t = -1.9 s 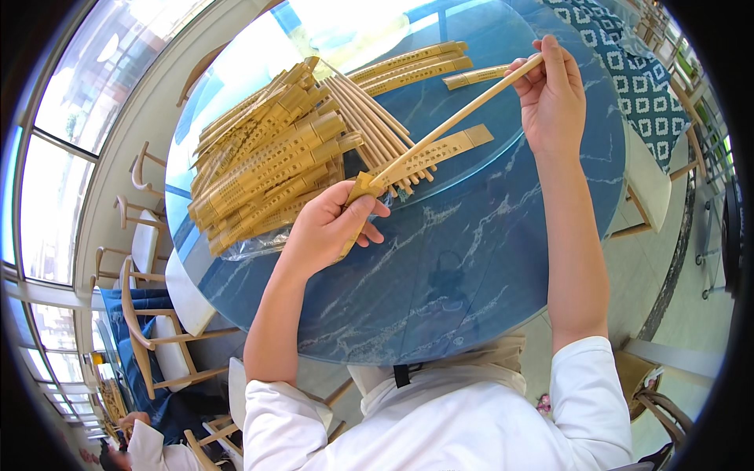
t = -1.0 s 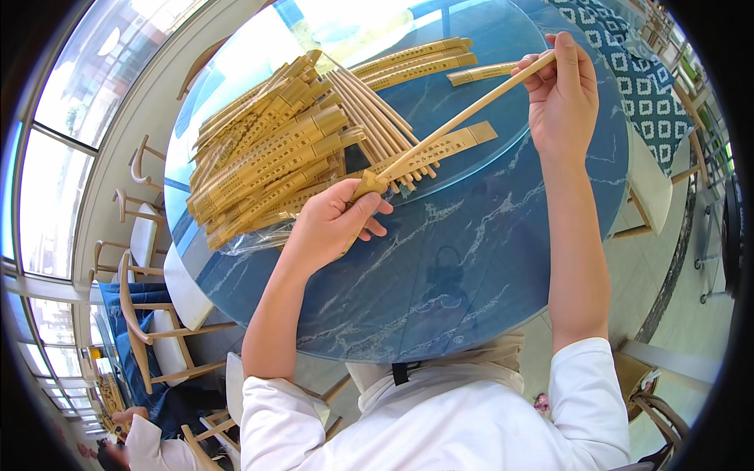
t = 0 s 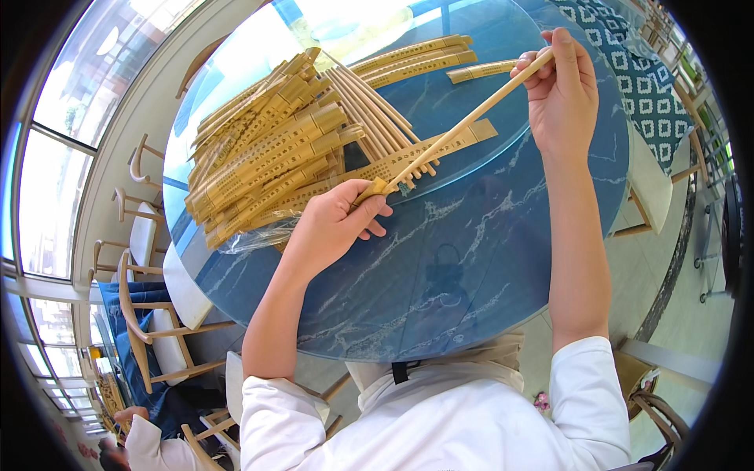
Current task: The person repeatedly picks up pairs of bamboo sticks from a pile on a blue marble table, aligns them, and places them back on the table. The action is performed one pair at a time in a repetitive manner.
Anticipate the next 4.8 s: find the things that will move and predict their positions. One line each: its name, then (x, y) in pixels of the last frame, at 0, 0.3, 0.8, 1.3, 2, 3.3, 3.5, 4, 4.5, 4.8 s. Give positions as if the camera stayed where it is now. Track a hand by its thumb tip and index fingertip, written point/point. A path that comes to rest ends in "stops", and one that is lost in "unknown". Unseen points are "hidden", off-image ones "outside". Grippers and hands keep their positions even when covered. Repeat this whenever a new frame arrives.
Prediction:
gold paper chopstick sleeve: (363, 206) (364, 210) (356, 229) (348, 238) (343, 243) (352, 235) (361, 233) (358, 235) stops
bamboo chopstick: (471, 117) (471, 118) (469, 120) (451, 128) (396, 167) (390, 174) (373, 205) (374, 200) (385, 188) (365, 224)
left hand: (379, 199)/(383, 196) (379, 198)/(383, 198) (372, 196)/(381, 197) (370, 202)/(380, 187) (361, 201)/(372, 177) (359, 209)/(374, 221) (367, 204)/(384, 219) (364, 202)/(378, 219) (371, 195)/(384, 211) (375, 194)/(386, 207)
right hand: (567, 41)/(545, 37) (567, 41)/(546, 38) (559, 40)/(545, 41) (527, 38)/(515, 53) (455, 69)/(432, 68) (452, 72)/(432, 87) (405, 117)/(386, 124) (404, 127)/(401, 143) (426, 96)/(439, 122) (403, 135)/(408, 153)

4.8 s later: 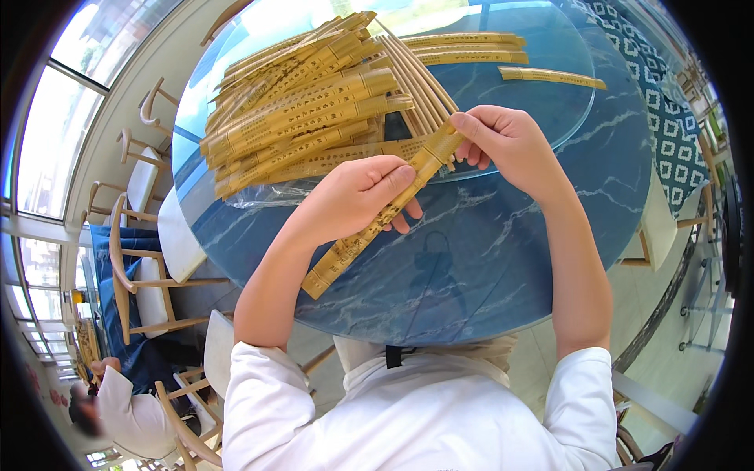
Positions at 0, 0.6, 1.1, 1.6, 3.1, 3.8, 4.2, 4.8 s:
gold paper chopstick sleeve: (384, 212) (367, 181) (370, 180) (372, 175) (382, 177) (381, 177) (377, 172) (376, 169)
bamboo chopstick: hidden hidden (441, 63) (545, 50) (531, 88) (466, 112) (414, 139) hidden
left hand: (413, 169)/(419, 185) (381, 146)/(386, 165) (382, 148)/(385, 165) (383, 146)/(387, 162) (394, 161)/(394, 168) (394, 161)/(394, 167) (388, 154)/(389, 160) (391, 160)/(387, 157)
right hand: (453, 115)/(451, 135) (461, 114)/(467, 115) (469, 112)/(473, 117) (500, 70)/(496, 64) (588, 57)/(567, 69) (527, 62)/(524, 53) (482, 82)/(468, 72) (433, 125)/(423, 110)

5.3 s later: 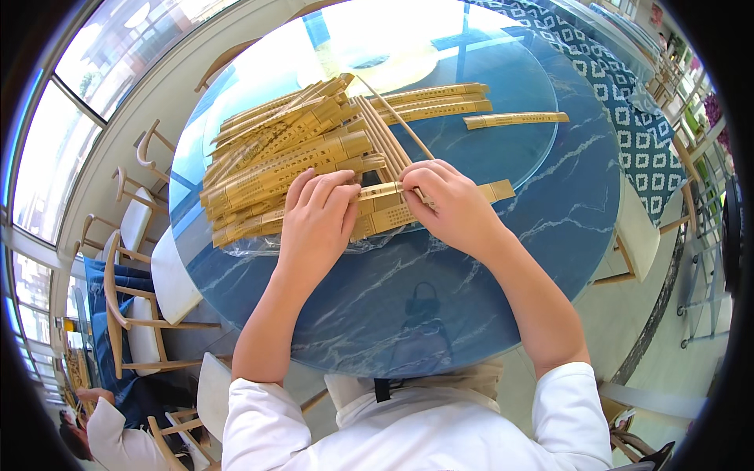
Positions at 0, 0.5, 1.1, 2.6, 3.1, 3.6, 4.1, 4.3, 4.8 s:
gold paper chopstick sleeve: (324, 200) (260, 163) (258, 170) stops
gold paper chopstick sleeve: (406, 214) (406, 214) (406, 214) (393, 200) (355, 209) (353, 220) (351, 213) (352, 216) (339, 205)
bamboo chopstick: hidden hidden hidden hidden hidden hidden (401, 139) (407, 139) (475, 108)
left hand: (353, 201)/(356, 187) (279, 162)/(284, 146) (409, 246)/(398, 188) (371, 222)/(367, 188) (341, 226)/(331, 188) (376, 233)/(379, 203) (360, 224)/(358, 193) (371, 223)/(367, 189) (361, 200)/(362, 183)
right hand: (408, 193)/(411, 185) (400, 197)/(403, 187) (425, 205)/(416, 185) (419, 195)/(426, 178) (389, 224)/(411, 200) (385, 226)/(394, 203) (437, 178)/(441, 169) (441, 178)/(449, 171) (531, 98)/(521, 98)

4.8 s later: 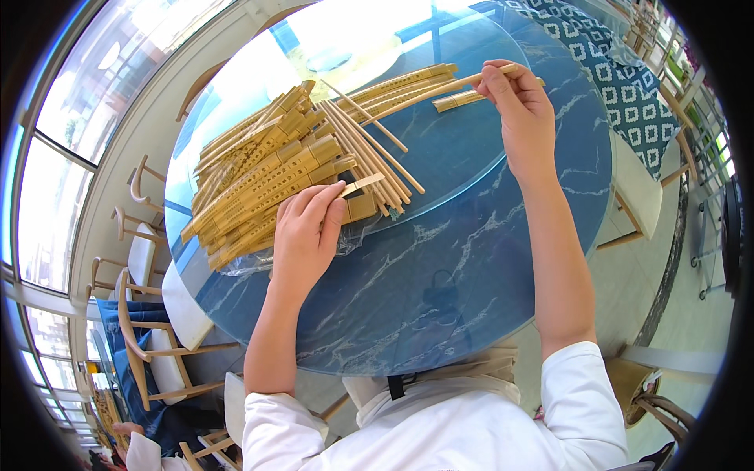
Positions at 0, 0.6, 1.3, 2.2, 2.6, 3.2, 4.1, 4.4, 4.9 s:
gold paper chopstick sleeve: (318, 212) (304, 229) (310, 247) (315, 259) (314, 259) (314, 263) (318, 261) stops
bamboo chopstick: (437, 91) (446, 121) (418, 140) (429, 129) (428, 131) (434, 133) (435, 141) stops
left hand: (340, 203)/(339, 186) (317, 194)/(322, 186) (336, 209)/(336, 203) (343, 207)/(345, 200) (344, 208)/(346, 202) (349, 213)/(347, 206) (349, 213)/(353, 208) stops
right hand: (493, 68)/(483, 70) (540, 63)/(520, 72) (510, 68)/(491, 82) (527, 66)/(506, 80) (528, 68)/(508, 78) (530, 68)/(510, 80) (526, 65)/(511, 83) (517, 62)/(511, 86) (512, 62)/(513, 90)

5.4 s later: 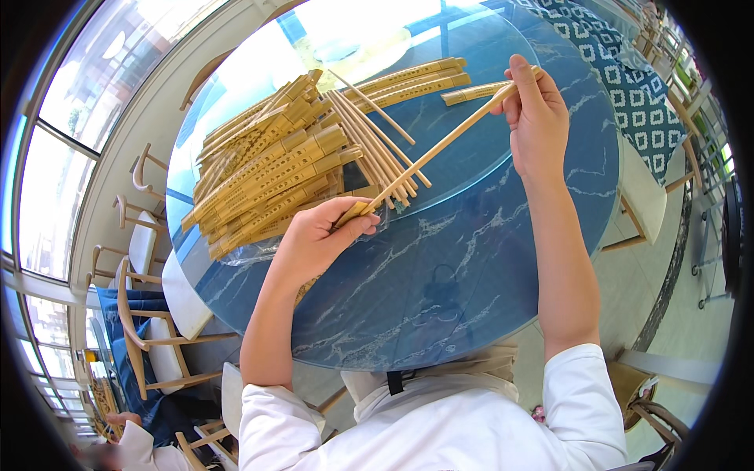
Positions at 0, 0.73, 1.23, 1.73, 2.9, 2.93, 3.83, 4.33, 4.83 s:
gold paper chopstick sleeve: (323, 250) (321, 250) (322, 243) (320, 241) (319, 204) (321, 204) (326, 213) (334, 211) (333, 209)
bamboo chopstick: (442, 145) (441, 140) (437, 140) (398, 166) hidden hidden hidden hidden hidden
bamboo chopstick: (386, 140) (386, 140) (386, 140) (386, 140) (386, 140) (385, 139) (465, 106) (468, 113) (395, 149)
left hand: (364, 219)/(371, 206) (357, 215)/(365, 204) (360, 223)/(367, 194) (354, 220)/(359, 189) (334, 200)/(334, 196) (333, 199)/(333, 196) (330, 194)/(333, 204) (337, 202)/(337, 204) (334, 199)/(335, 200)
right hand: (518, 60)/(506, 76) (520, 61)/(514, 83) (499, 64)/(489, 87) (442, 109)/(432, 129) (411, 157)/(414, 157) (417, 160)/(422, 155) (576, 61)/(559, 69) (545, 58)/(529, 76) (447, 97)/(436, 118)

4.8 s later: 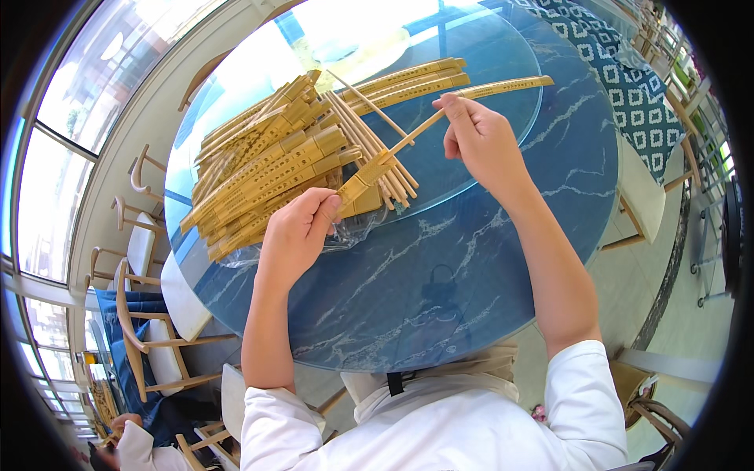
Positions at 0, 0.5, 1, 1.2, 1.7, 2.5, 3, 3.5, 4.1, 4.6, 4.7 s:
gold paper chopstick sleeve: (332, 211) (334, 212) (220, 160) (245, 163) (241, 171) stops
gold paper chopstick sleeve: (353, 204) (353, 204) (353, 204) (353, 204) (309, 220) (319, 217) (375, 172) (413, 142) (366, 192) (326, 220) (328, 221)
left hand: (334, 200)/(334, 202) (339, 203)/(338, 201) (232, 159)/(228, 129) (261, 157)/(246, 137) (353, 213)/(349, 190) (355, 217)/(353, 200) (355, 207)/(351, 169) (363, 211)/(322, 149) (319, 185)/(285, 151) (358, 206)/(349, 170) (349, 205)/(345, 177)
right hand: (446, 98)/(435, 118) (389, 161)/(383, 149) (408, 146)/(407, 141) (394, 166)/(394, 154) (375, 211)/(371, 188) (373, 212)/(371, 195) (432, 115)/(438, 113) (492, 82)/(475, 87) (416, 118)/(419, 128) (398, 148)/(413, 144) (408, 155)/(420, 150)

